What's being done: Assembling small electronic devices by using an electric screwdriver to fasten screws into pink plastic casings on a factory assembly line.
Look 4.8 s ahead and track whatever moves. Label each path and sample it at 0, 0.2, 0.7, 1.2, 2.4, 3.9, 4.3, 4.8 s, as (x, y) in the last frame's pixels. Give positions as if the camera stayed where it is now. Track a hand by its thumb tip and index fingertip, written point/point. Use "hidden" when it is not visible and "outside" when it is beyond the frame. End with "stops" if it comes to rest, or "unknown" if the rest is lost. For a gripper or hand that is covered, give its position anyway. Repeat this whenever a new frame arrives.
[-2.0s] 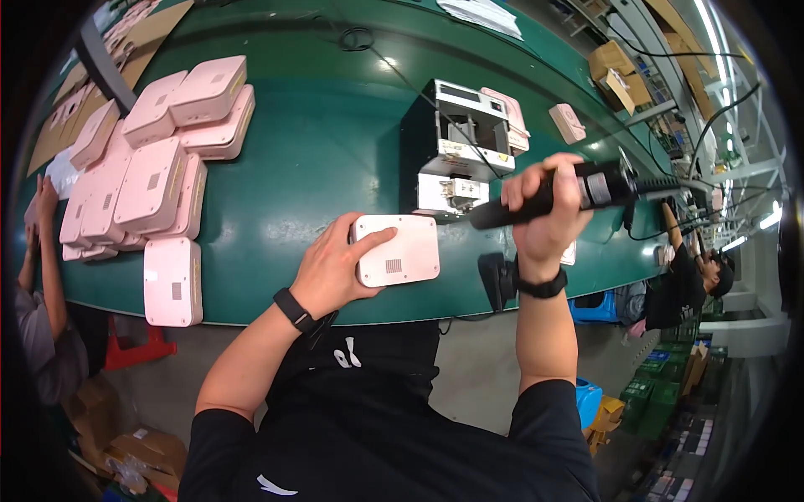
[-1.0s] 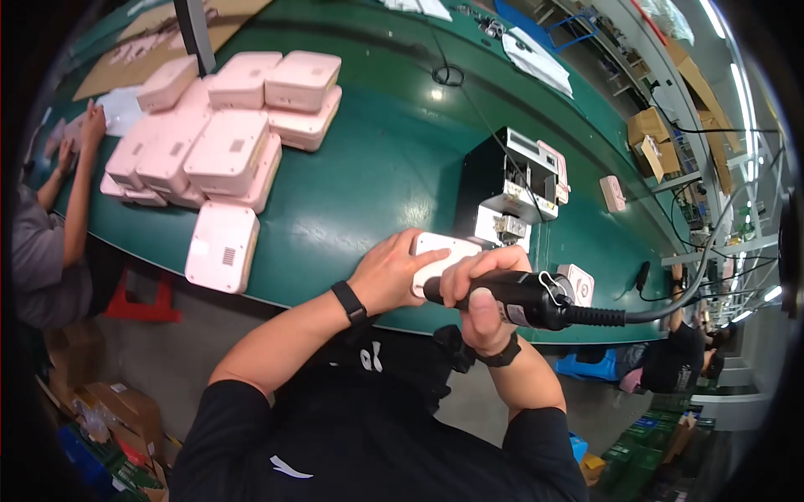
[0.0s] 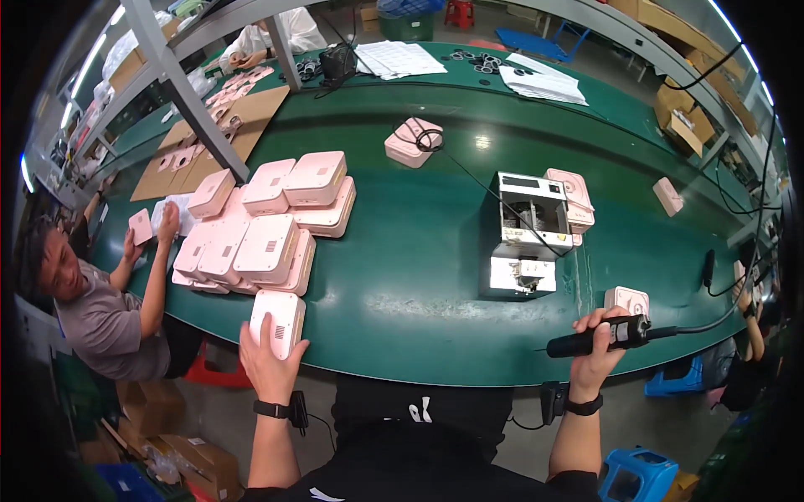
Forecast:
black electric screwdriver: (598, 336) (590, 320) (597, 335) (608, 258) (600, 271) (587, 257) (544, 272) (551, 277)
pink plastic casing: (276, 321) (315, 336) (431, 323) (479, 345) (486, 331) (506, 328) (506, 328) (500, 330)
left hand: (297, 344)/(264, 316) (331, 366)/(314, 330) (434, 352)/(429, 309) (457, 370)/(481, 327) (466, 359)/(487, 316) (490, 354)/(508, 312) (491, 355)/(508, 313) (482, 357)/(499, 315)
right hand: (600, 320)/(608, 311) (595, 301)/(602, 293) (610, 299)/(611, 304) (609, 229)/(603, 228) (595, 247)/(591, 243) (586, 229)/(581, 225) (538, 259)/(538, 249) (547, 256)/(545, 249)

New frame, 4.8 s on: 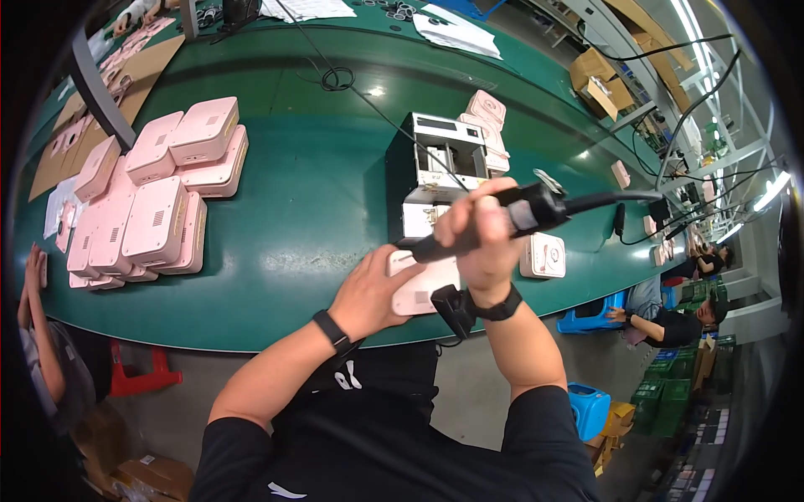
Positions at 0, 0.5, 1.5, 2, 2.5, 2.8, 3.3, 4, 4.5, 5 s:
black electric screwdriver: (490, 225) (531, 223) (545, 225) (496, 290) (476, 302) (539, 226) (463, 304) (472, 294) (520, 283) (515, 283)
pink plastic casing: (423, 281) (389, 274) (389, 278) (381, 275) (384, 276) (389, 278) (384, 275) (372, 286) (322, 180) (428, 88)
left hand: (406, 311)/(420, 265) (369, 305)/(383, 256) (370, 306)/(384, 258) (373, 304)/(384, 256) (376, 305)/(386, 258) (379, 305)/(390, 259) (381, 305)/(389, 255) (372, 312)/(375, 261) (300, 199)/(325, 205) (195, 248)/(171, 205)
right hand: (487, 202)/(482, 194) (533, 200)/(522, 192) (549, 199)/(537, 189) (500, 288)/(484, 256) (465, 306)/(462, 273) (555, 203)/(540, 191) (476, 312)/(458, 266) (522, 286)/(480, 253) (533, 263)/(527, 256) (508, 270)/(517, 261)

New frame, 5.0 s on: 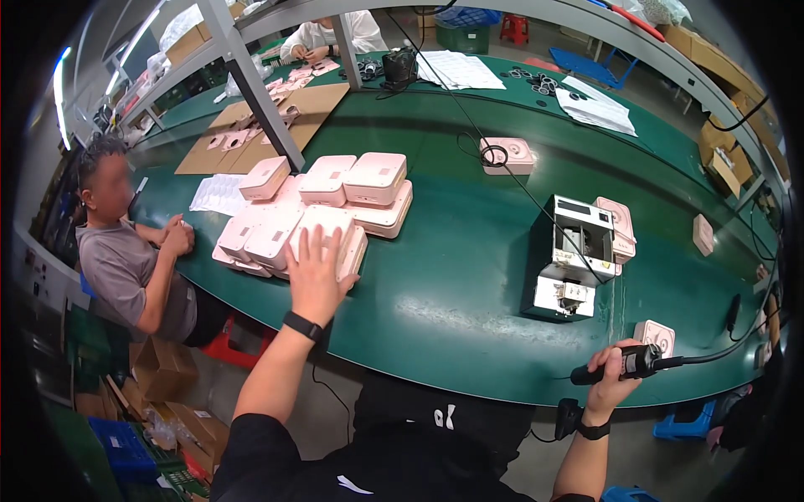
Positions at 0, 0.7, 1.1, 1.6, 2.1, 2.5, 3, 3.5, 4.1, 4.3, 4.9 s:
black electric screwdriver: (616, 365) (647, 298) (635, 312) (614, 320) (633, 282) (613, 307) (625, 310) (626, 310) (593, 304) (615, 302) (644, 303)
pink plastic casing: (322, 238) (519, 352) (516, 346) (515, 351) (532, 350) (532, 350) (535, 351) (543, 348) (541, 349) (536, 350) (521, 336)
left hand: (352, 270)/(341, 230) (486, 379)/(525, 367) (480, 373)/(517, 333) (483, 373)/(516, 336) (501, 375)/(535, 338) (502, 374)/(536, 338) (505, 376)/(537, 339) (516, 374)/(547, 335) (516, 374)/(547, 338) (508, 374)/(540, 338) (491, 360)/(523, 323)
right hand: (612, 352)/(622, 345) (651, 273)/(648, 270) (636, 286)/(632, 283) (611, 300)/(610, 297) (635, 265)/(632, 262) (609, 288)/(608, 284) (623, 284)/(621, 281) (628, 286)/(622, 279) (583, 284)/(584, 278) (614, 281)/(611, 274) (655, 277)/(642, 275)

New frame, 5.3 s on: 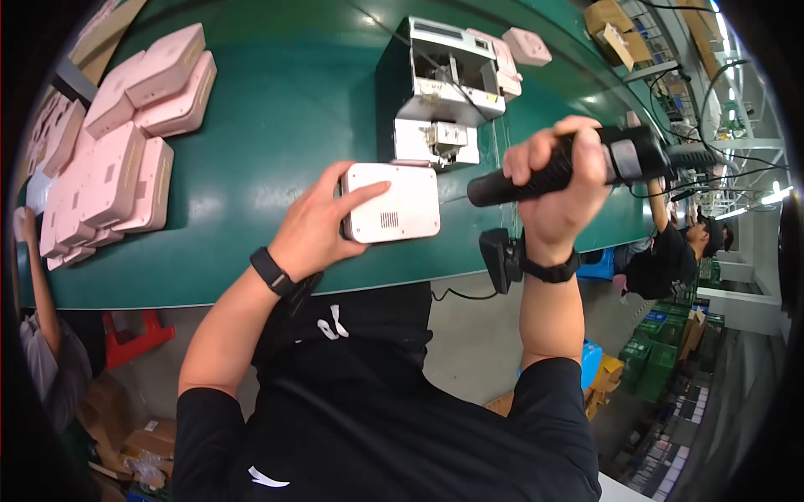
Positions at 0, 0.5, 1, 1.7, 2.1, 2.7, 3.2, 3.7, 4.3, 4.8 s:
black electric screwdriver: (565, 167) (543, 211) (585, 160) (527, 226) (505, 247) (553, 124) (490, 236) (453, 263) (570, 261) (536, 209)
pink plastic casing: (391, 202) (398, 202) (395, 202) (387, 202) (386, 203) (404, 208) (399, 204) (399, 206) (258, 140) outside
pink plastic casing: (113, 173) (113, 173) (113, 173) (113, 173) (113, 173) (113, 173) (113, 173) (113, 173) (113, 173) (129, 171)
left hand: (360, 242)/(387, 189) (360, 244)/(386, 190) (360, 244)/(386, 190) (364, 240)/(388, 188) (363, 243)/(387, 190) (378, 245)/(401, 194) (384, 240)/(403, 189) (388, 239)/(403, 191) (270, 175)/(266, 152) (160, 200)/(133, 161)
right hand: (580, 136)/(559, 126) (546, 194)/(533, 180) (596, 130)/(574, 117) (543, 223)/(515, 188) (500, 254)/(492, 213) (568, 96)/(545, 88) (508, 249)/(487, 182) (439, 272)/(438, 214) (600, 244)/(587, 231) (542, 185)/(549, 177)

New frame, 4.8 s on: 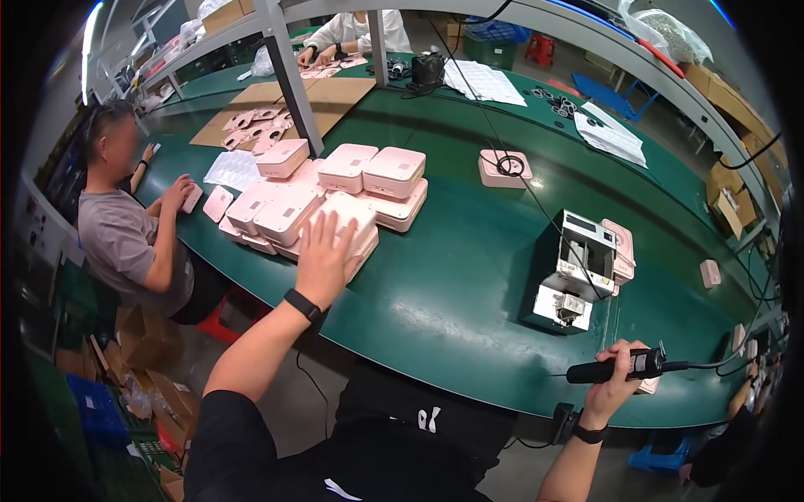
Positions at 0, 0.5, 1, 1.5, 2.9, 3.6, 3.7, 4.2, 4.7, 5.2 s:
black electric screwdriver: (616, 368) (639, 340) (638, 317) (617, 336) (609, 313) (624, 311) (619, 312) (595, 314) (640, 300) (626, 357)
pink plastic casing: (342, 223) (480, 347) (515, 354) (515, 353) (527, 351) (538, 354) (537, 353) (537, 354) (519, 346) (519, 341)
left hand: (355, 258)/(352, 220) (449, 369)/(483, 361) (481, 378)/(517, 336) (483, 377)/(517, 336) (497, 375)/(529, 334) (508, 378)/(541, 339) (508, 378)/(540, 340) (511, 378)/(540, 343) (488, 369)/(521, 330) (488, 363)/(521, 325)
right hand: (625, 349)/(632, 344) (647, 317)/(646, 313) (639, 287)/(634, 289) (617, 316)/(616, 317) (606, 294)/(603, 295) (631, 288)/(624, 281) (625, 292)/(619, 284) (587, 300)/(587, 292) (649, 278)/(644, 275) (638, 342)/(630, 334)

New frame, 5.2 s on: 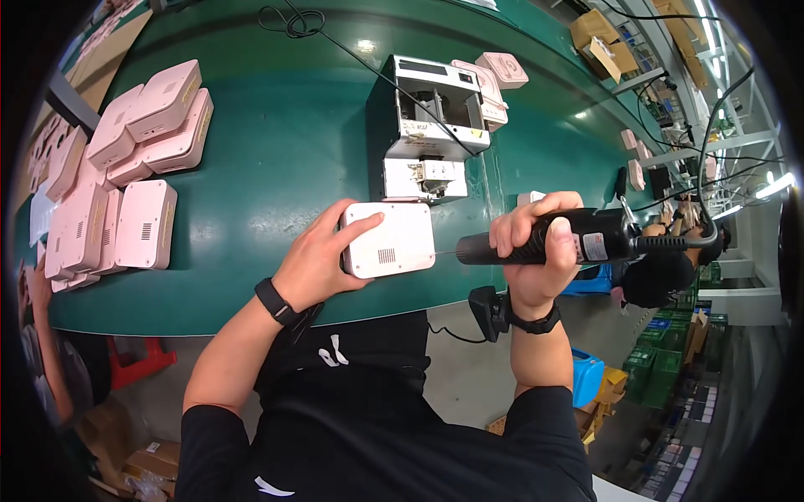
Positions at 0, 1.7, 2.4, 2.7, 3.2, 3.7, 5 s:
black electric screwdriver: (546, 240) (551, 213) (513, 266) (498, 273) (543, 175) (471, 295) (526, 278)
pink plastic casing: (387, 238) (387, 239) (388, 238) (390, 239) (392, 241) (388, 235) (277, 177)
right hand: (559, 220)/(541, 207) (545, 189)/(535, 175) (508, 266)/(496, 233) (488, 276)/(482, 243) (548, 149)/(536, 140) (486, 319)/(473, 253) (541, 255)/(540, 237)

